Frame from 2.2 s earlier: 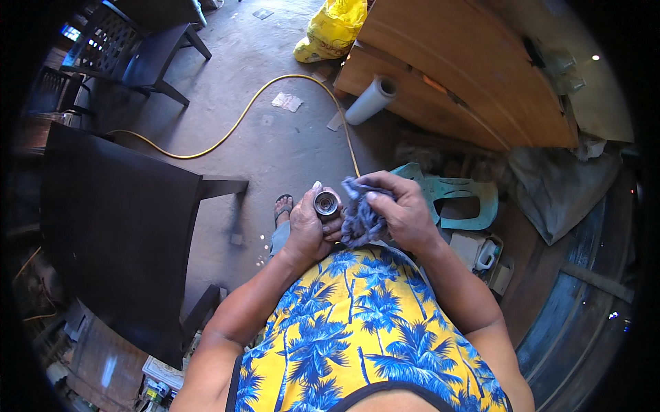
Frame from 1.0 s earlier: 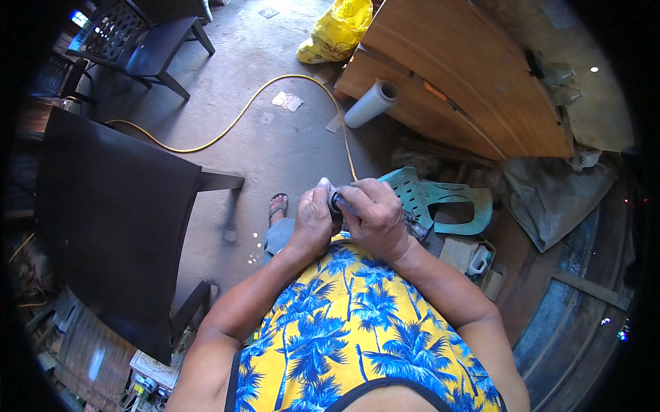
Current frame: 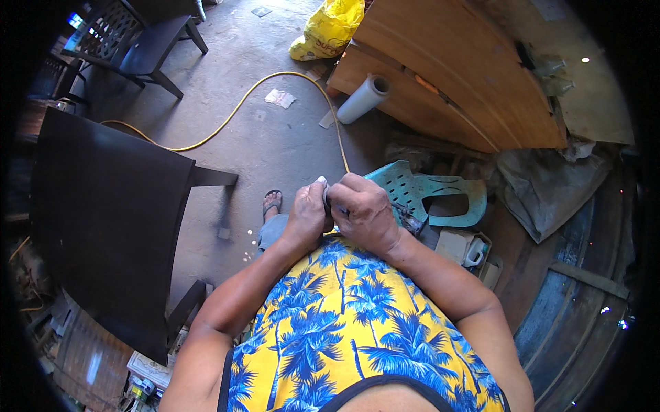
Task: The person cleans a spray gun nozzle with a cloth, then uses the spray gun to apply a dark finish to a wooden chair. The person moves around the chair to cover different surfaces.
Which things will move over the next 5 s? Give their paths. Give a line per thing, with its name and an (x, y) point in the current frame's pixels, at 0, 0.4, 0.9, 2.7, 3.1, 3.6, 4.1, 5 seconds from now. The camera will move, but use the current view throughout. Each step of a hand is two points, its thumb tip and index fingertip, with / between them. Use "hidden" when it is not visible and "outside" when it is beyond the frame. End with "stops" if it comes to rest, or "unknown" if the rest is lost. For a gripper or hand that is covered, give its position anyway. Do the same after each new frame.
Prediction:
small round metal nozzle cap: (328, 201) (331, 208) (330, 211) (325, 167) (336, 166) (341, 169) (337, 183) (348, 182)
blue-grey cloth rag: hidden hidden hidden (356, 201) (360, 148) (348, 187) (382, 175) (360, 216)
left hand: (320, 180)/(329, 198) (328, 192)/(335, 204) (324, 191)/(336, 206) (309, 171)/(327, 156) (317, 164)/(333, 159) (342, 179)/(340, 163) (320, 177)/(343, 175) (344, 182)/(349, 178)
right hand: (335, 203)/(334, 198) (347, 216)/(336, 212) (339, 207)/(335, 203) (377, 166)/(373, 158) (355, 173)/(347, 162) (353, 175)/(350, 174) (388, 171)/(387, 162) (377, 205)/(376, 199)

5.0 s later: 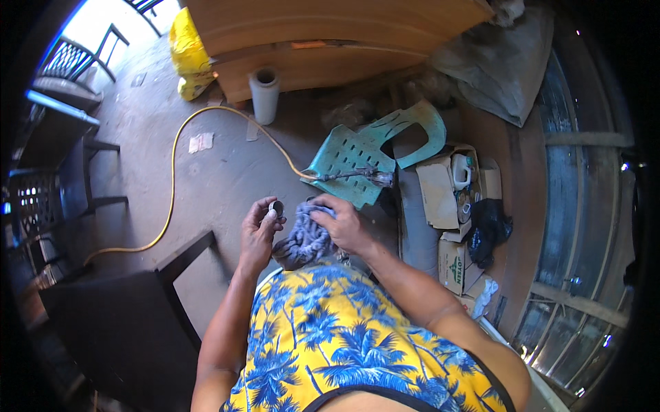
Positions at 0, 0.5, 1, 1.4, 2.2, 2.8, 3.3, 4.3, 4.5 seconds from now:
small round metal nozzle cap: (276, 208) (340, 168) (346, 161) (346, 161) hidden hidden hidden hidden hidden
blue-grey cloth rag: (305, 235) (351, 198) (338, 203) (301, 209) (274, 214) (239, 247) (222, 256) (219, 304) (236, 315)
paint-stained metal spray gun with cup: (369, 175) (369, 175) (369, 175) (369, 175) (409, 184) (361, 220) (344, 216) (399, 223) (430, 219)
left hand: (273, 211)/(277, 201) (340, 167)/(339, 167) (340, 186)/(337, 181) (301, 202)/(298, 205) (267, 217)/(275, 192) (237, 259)/(237, 264) (204, 251)/(210, 243) (192, 302)/(205, 290) (228, 306)/(232, 297)
right hand: (314, 214)/(311, 207) (363, 197)/(360, 190) (345, 200)/(345, 193) (351, 183)/(352, 185) (387, 230)/(379, 214) (329, 260)/(318, 252) (323, 242)/(316, 233) (372, 284)/(350, 266) (404, 298)/(362, 279)

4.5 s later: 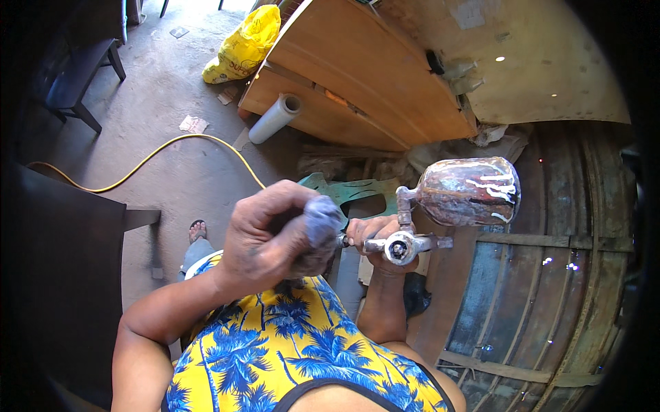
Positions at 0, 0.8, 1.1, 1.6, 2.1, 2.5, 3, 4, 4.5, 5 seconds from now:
blue-grey cloth rag: (319, 232) (342, 274) (343, 269) (325, 246) (295, 256) (275, 257) (302, 207) (349, 242) (339, 247) (322, 189)
paint-stained metal spray gun with cup: (433, 213) (408, 209) (405, 208) (406, 206) (388, 201) (362, 208) (367, 191) (413, 198) (399, 197) (380, 191)
left hand: (318, 222)/(325, 216) (345, 264)/(344, 259) (348, 257)/(350, 255) (328, 227)/(332, 210) (330, 220)/(332, 215) (306, 207)/(300, 217) (296, 182)/(294, 188) (357, 228)/(360, 222) (353, 222)/(350, 225) (330, 211)/(333, 205)
right hand: (409, 261)/(379, 248) (372, 267)/(373, 241) (371, 266)/(364, 235) (369, 262)/(356, 229) (352, 254)/(354, 230) (340, 246)/(348, 224) (340, 248)/(335, 213) (382, 252)/(363, 231) (370, 253)/(360, 224) (344, 236)/(348, 213)

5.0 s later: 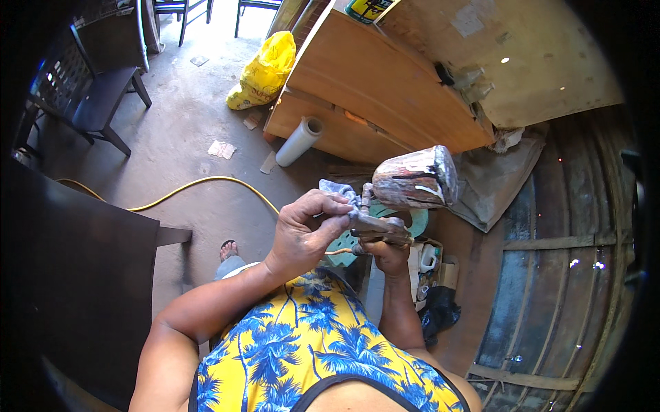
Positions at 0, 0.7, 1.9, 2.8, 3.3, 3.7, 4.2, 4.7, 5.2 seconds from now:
small round metal nozzle cap: hidden hidden (330, 216) (336, 195) (324, 194) (333, 195) (333, 210) (329, 209) (329, 202)
blue-grey cloth rag: (338, 199) (341, 225) (355, 235) stops
paint-stained metal spray gun with cup: (397, 201) (384, 234) (373, 270) (373, 200) (372, 190) (376, 185) (368, 187) (369, 188) (373, 179)
left hand: (346, 218)/(348, 212) (342, 216)/(344, 216) (334, 225)/(333, 217) (341, 192)/(327, 198) (331, 201)/(320, 201) (342, 218)/(344, 187) (337, 205)/(318, 213) (335, 198)/(328, 215) (334, 232)/(342, 179)
right hand: (364, 246)/(368, 224) (358, 260)/(359, 254) (357, 273)/(360, 268) (342, 238)/(357, 217) (341, 241)/(351, 210) (353, 237)/(352, 205) (349, 241)/(342, 218) (348, 241)/(343, 217) (354, 233)/(346, 220)

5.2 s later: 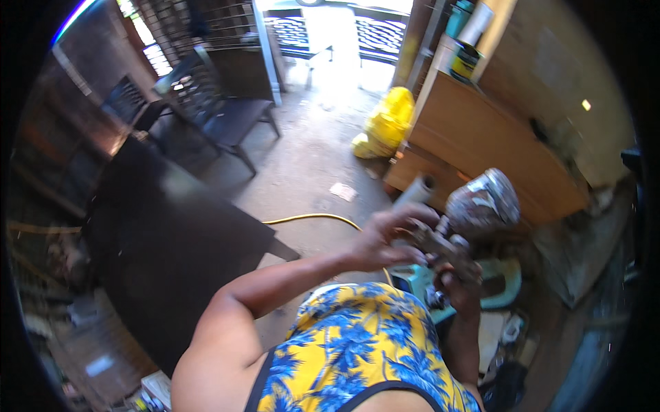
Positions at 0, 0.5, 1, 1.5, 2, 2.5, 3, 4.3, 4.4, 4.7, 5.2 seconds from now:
small round metal nozzle cap: (423, 237) (417, 238) (423, 235) (424, 227) (424, 226) (424, 228) (420, 236) (438, 258) (444, 263) (464, 322) (450, 315)
blue-grey cloth rag: (447, 291) (447, 291) (447, 291) (447, 291) (447, 291) (447, 291) (447, 291) (447, 291) (447, 291) (447, 291) (434, 278)
paint-stained metal spray gun with cup: (464, 227) (459, 231) (464, 234) (465, 232) (461, 229) (458, 234) (450, 244) (468, 272) (470, 279) (472, 339) (460, 332)
left hand: (422, 263)/(436, 219) (416, 243)/(421, 225) (424, 222)/(430, 222) (417, 233)/(426, 206) (379, 242)/(383, 241) (405, 225)/(408, 238) (425, 225)/(421, 241) (392, 248)/(395, 255) (396, 254)/(396, 260) (417, 293)/(419, 281) (423, 277)/(427, 279)
right hand: (441, 273)/(436, 261) (433, 279)/(437, 260) (438, 276)/(438, 257) (440, 269)/(437, 252) (428, 267)/(434, 262) (428, 266)/(432, 260) (420, 274)/(429, 266) (438, 292)/(436, 287) (442, 298)/(440, 293) (453, 341)/(456, 337) (445, 334)/(444, 329)

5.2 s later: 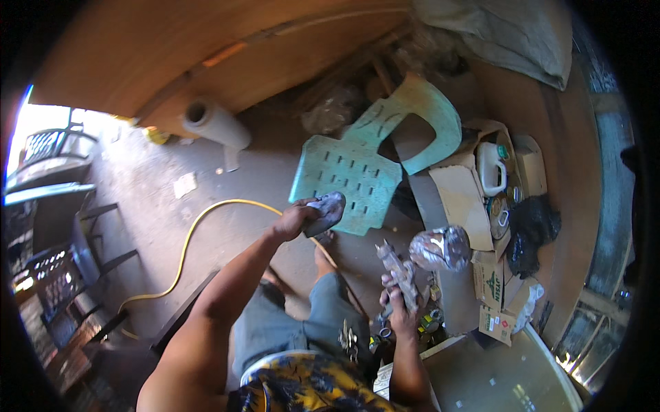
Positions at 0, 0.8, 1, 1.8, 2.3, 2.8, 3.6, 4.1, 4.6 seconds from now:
small round metal nozzle cap: (385, 250) (87, 278) (42, 273) hidden hidden hidden hidden hidden hidden
blue-grey cloth rag: (325, 212) (46, 322) hidden hidden (36, 294) (53, 296) (127, 305) stops
paint-stained metal spray gun with cup: (419, 264) (52, 221) (22, 237) (25, 240) (34, 259) (35, 250) (45, 251) (53, 263) (43, 249)
left hand: (316, 215)/(326, 207) (59, 311)/(51, 277) (48, 312)/(39, 294) (38, 282)/(34, 281) (44, 278)/(43, 282) (58, 286)/(60, 286) (127, 304)/(132, 305) stops
right hand: (396, 290)/(392, 275) (90, 286)/(82, 268) (47, 281)/(44, 268) (34, 257)/(38, 255) (40, 271)/(44, 268) (42, 262)/(45, 255) (52, 259)/(53, 254) (58, 270)/(60, 264) (51, 259)/(52, 254)

